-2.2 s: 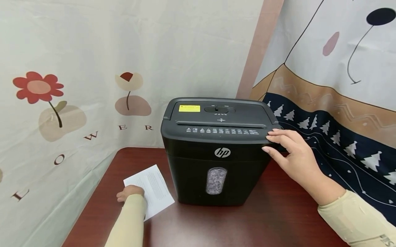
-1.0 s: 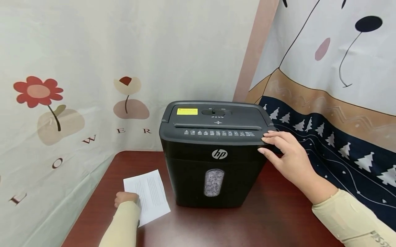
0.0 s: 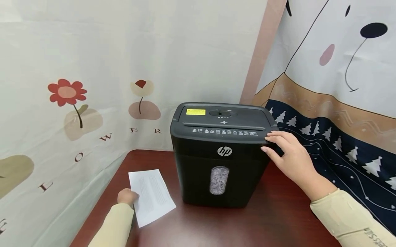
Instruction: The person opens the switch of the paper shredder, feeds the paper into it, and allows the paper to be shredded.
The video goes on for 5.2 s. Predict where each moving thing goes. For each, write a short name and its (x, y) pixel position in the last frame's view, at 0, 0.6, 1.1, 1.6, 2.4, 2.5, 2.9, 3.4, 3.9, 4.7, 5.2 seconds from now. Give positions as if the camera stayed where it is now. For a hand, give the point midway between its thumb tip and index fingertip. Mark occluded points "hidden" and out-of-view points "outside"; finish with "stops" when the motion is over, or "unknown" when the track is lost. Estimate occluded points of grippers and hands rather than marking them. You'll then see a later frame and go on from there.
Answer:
white printed paper sheet: (151, 196) (146, 191) (144, 187) (139, 186) (141, 178) (143, 177) (165, 166) (189, 151) (214, 136) (230, 107) (235, 92)
left hand: (128, 198) (123, 194) (120, 189) (113, 188) (114, 175) (117, 173) (137, 161) (161, 146) (181, 133) (196, 105) (202, 92)
right hand: (260, 146) (260, 145) (261, 146) (263, 146) (261, 150) (261, 150) (260, 150) (251, 147) (243, 140) (258, 115) (260, 102)

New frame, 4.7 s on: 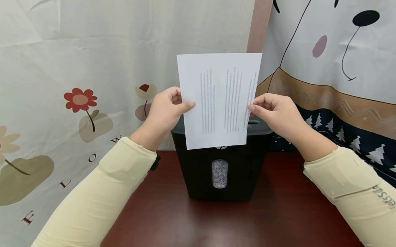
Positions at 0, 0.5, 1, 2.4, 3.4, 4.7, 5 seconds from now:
white printed paper sheet: (218, 102) (222, 88) (220, 84) (221, 90) (220, 98) (218, 107) (217, 111)
left hand: (187, 102) (192, 91) (192, 85) unknown
right hand: (244, 108) (247, 96) (242, 93) (243, 98) (241, 106) (237, 109) (237, 110)

